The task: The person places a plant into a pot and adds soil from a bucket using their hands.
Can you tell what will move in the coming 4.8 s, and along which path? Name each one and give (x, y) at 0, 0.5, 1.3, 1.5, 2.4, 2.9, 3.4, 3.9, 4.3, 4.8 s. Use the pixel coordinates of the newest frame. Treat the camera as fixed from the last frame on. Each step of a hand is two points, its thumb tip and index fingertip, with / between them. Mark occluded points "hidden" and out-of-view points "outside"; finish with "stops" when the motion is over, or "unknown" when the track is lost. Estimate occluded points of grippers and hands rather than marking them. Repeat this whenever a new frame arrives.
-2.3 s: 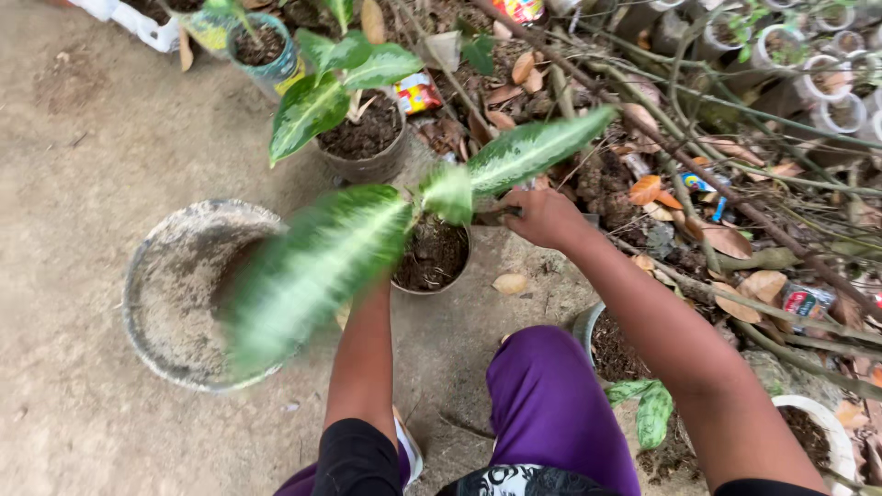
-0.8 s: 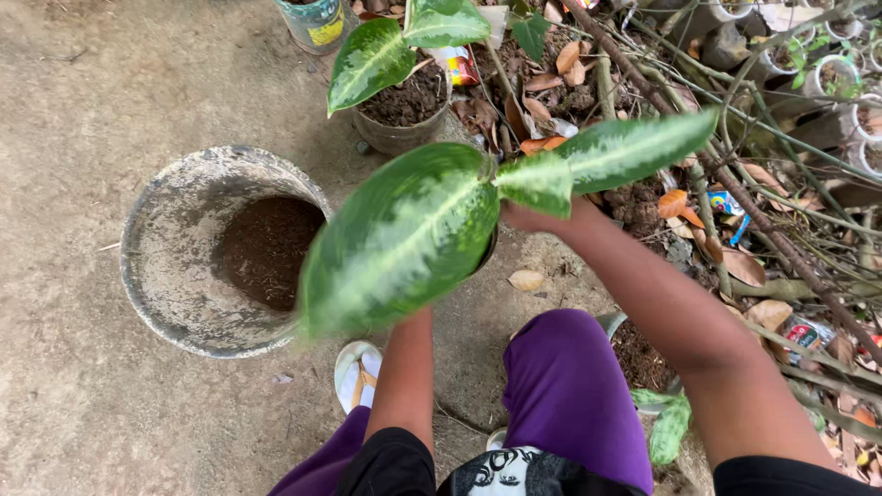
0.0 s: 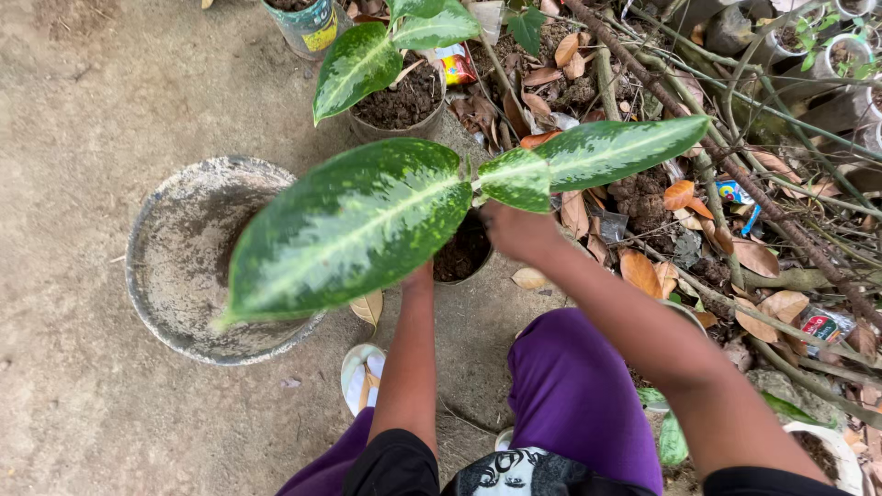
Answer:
ribbed pot with large variegated-leaf plant: (455, 240) (457, 240) (464, 238) (465, 242) (468, 242) (465, 238) (465, 239) (475, 242) (474, 246) hidden
small soil-covered knife: hidden hidden (477, 272) (499, 259) (514, 225) (516, 228) (518, 232) (520, 235) (527, 243) (519, 275)
left hand: (417, 207)/(397, 188) (418, 225)/(400, 209) (427, 223)/(408, 211) (422, 227)/(409, 214) (422, 213)/(401, 201) (424, 221)/(410, 203) (432, 218)/(417, 196) (454, 216)/(443, 192) (427, 254)/(436, 226) unknown
right hand: (501, 218)/(495, 201) (484, 201)/(486, 182) (500, 280)/(482, 269) (533, 277)/(518, 264) (516, 238)/(505, 201) (490, 184)/(488, 176) (522, 232)/(522, 215) (546, 267)/(532, 231) (554, 265)/(546, 242) (524, 288)/(512, 272)

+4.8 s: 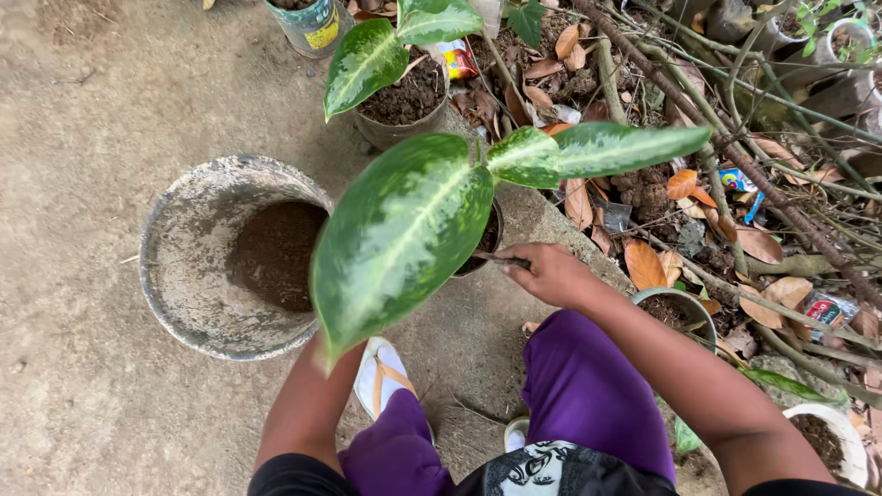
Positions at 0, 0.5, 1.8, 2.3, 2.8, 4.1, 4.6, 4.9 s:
small soil-covered knife: (502, 259) (500, 230) (490, 216) (490, 214) (495, 230) (481, 246) (514, 217) (540, 196)
right hand: (506, 271)/(495, 257) (514, 244)/(501, 228) (504, 236)/(495, 217) (507, 224)/(484, 214) (493, 236)/(492, 225) (495, 257)/(485, 245) (518, 234)/(512, 207) (529, 203)/(530, 164)

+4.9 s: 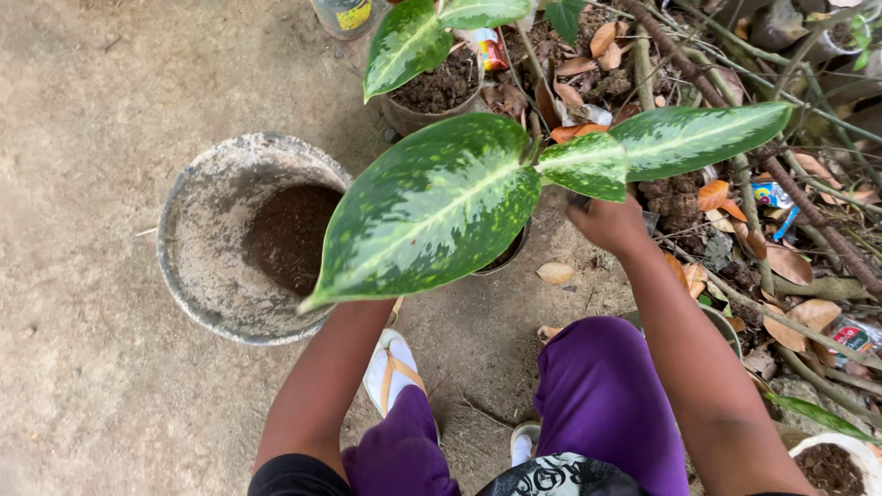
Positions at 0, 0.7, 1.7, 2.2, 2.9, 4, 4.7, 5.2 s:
worn gray bucket of soil: (262, 238) (262, 238) (332, 245) (330, 241) (333, 232) (267, 233) stops
ribbed pot with large variegated-leaf plant: hidden (461, 226) (461, 226) (461, 226) (461, 226) (481, 231) stops
small soil-covered knife: (576, 201) hidden (541, 247) (541, 247) (541, 247) (541, 247) (541, 247) hidden
right hand: (563, 207)/(568, 167) (524, 228)/(513, 218) (282, 258)/(254, 228) (290, 250)/(287, 199) (332, 303)/(319, 296) (489, 248)/(477, 219) (495, 185)/(491, 159) (530, 225)/(532, 195)

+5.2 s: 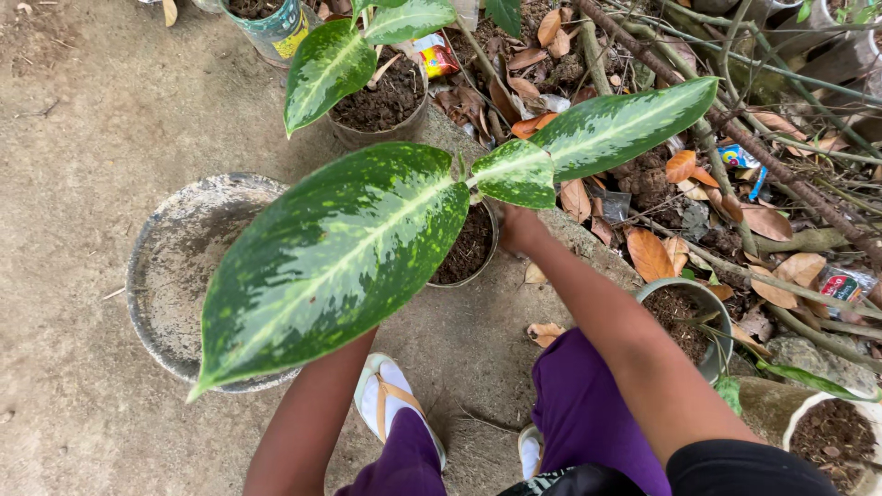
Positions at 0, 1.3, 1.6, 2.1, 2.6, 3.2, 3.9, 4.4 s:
worn gray bucket of soil: (220, 280) (220, 280) (220, 280) (220, 280) (267, 271) (258, 194) (272, 203) (259, 201)
ribbed pot with large variegated-leaf plant: (455, 242) (506, 230) (537, 228) (558, 231) stops
small soil-covered knife: hidden (557, 193) (590, 199) (597, 223) (608, 256) (382, 235) (233, 184) (352, 108)
left hand: (387, 235)/(374, 214) (472, 242)/(474, 232) (503, 231)/(499, 211) (456, 213)/(447, 179) (184, 303)/(133, 300) (154, 205)/(138, 200) (173, 228)/(153, 192) (159, 230)/(137, 190)
right hand: (500, 231)/(499, 200) (558, 224)/(564, 194) (586, 222)/(594, 198) (615, 224)/(640, 190) (631, 288)/(635, 253) (409, 262)/(405, 212) (287, 191)/(277, 181) (394, 123)/(395, 111)

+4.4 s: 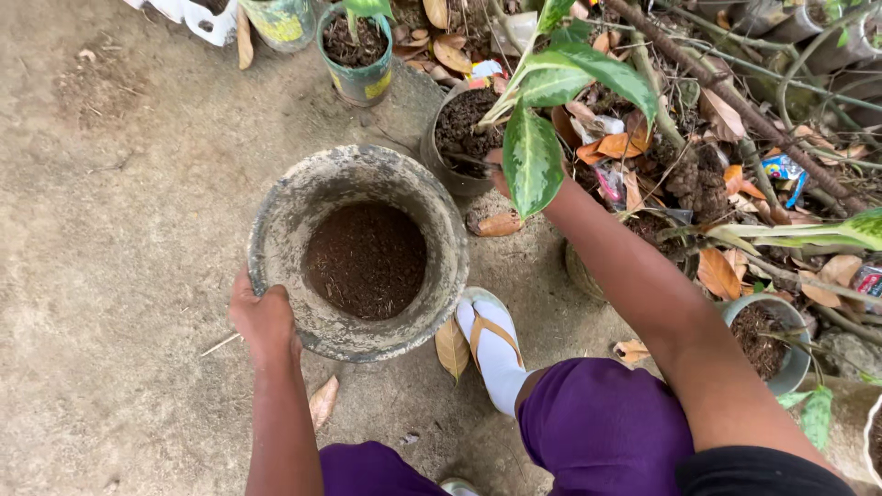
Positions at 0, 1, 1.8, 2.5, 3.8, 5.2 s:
worn gray bucket of soil: (360, 254) (438, 240) (451, 256) (461, 249) (456, 245) (416, 238)
small soil-covered knife: (473, 163) (454, 229) (428, 267) (438, 188) (459, 217) (459, 217)
left hand: (281, 298)/(252, 257) (401, 252)/(389, 197) (376, 239)/(379, 186) (390, 232)/(399, 181) (397, 235)/(397, 187) (322, 259)/(302, 218)
right hand: (503, 171)/(501, 159) (421, 232)/(403, 228) (440, 281)/(409, 263) (439, 238)/(422, 217) (379, 294)/(365, 263) (490, 147)/(482, 156)

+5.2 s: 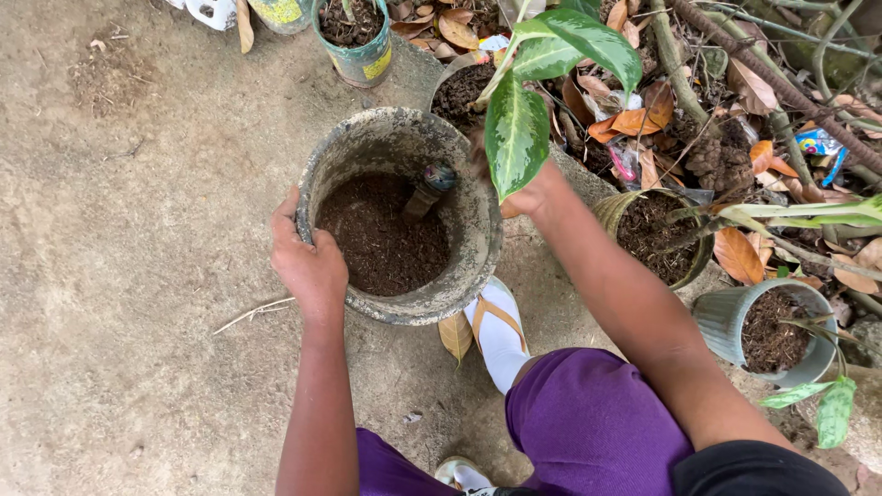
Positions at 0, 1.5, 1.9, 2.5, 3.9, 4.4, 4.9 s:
worn gray bucket of soil: (398, 216) (414, 218) (393, 222) (380, 222) (206, 90) (187, 71) (199, 71)
small soil-covered knife: (430, 192) (430, 192) (406, 199) hidden hidden hidden hidden
left hand: (311, 238)/(291, 198) (338, 237)/(317, 189) (307, 247)/(284, 206) (296, 262)/(261, 217) (144, 93)/(119, 37) (106, 84)/(74, 26) (111, 88)/(72, 35)
right hand: (478, 123)/(471, 132) (424, 264)/(418, 247) (433, 225)/(426, 216) (420, 200)/(396, 183) (216, 129)/(229, 122) (247, 202)/(241, 188) (283, 58)/(284, 50)

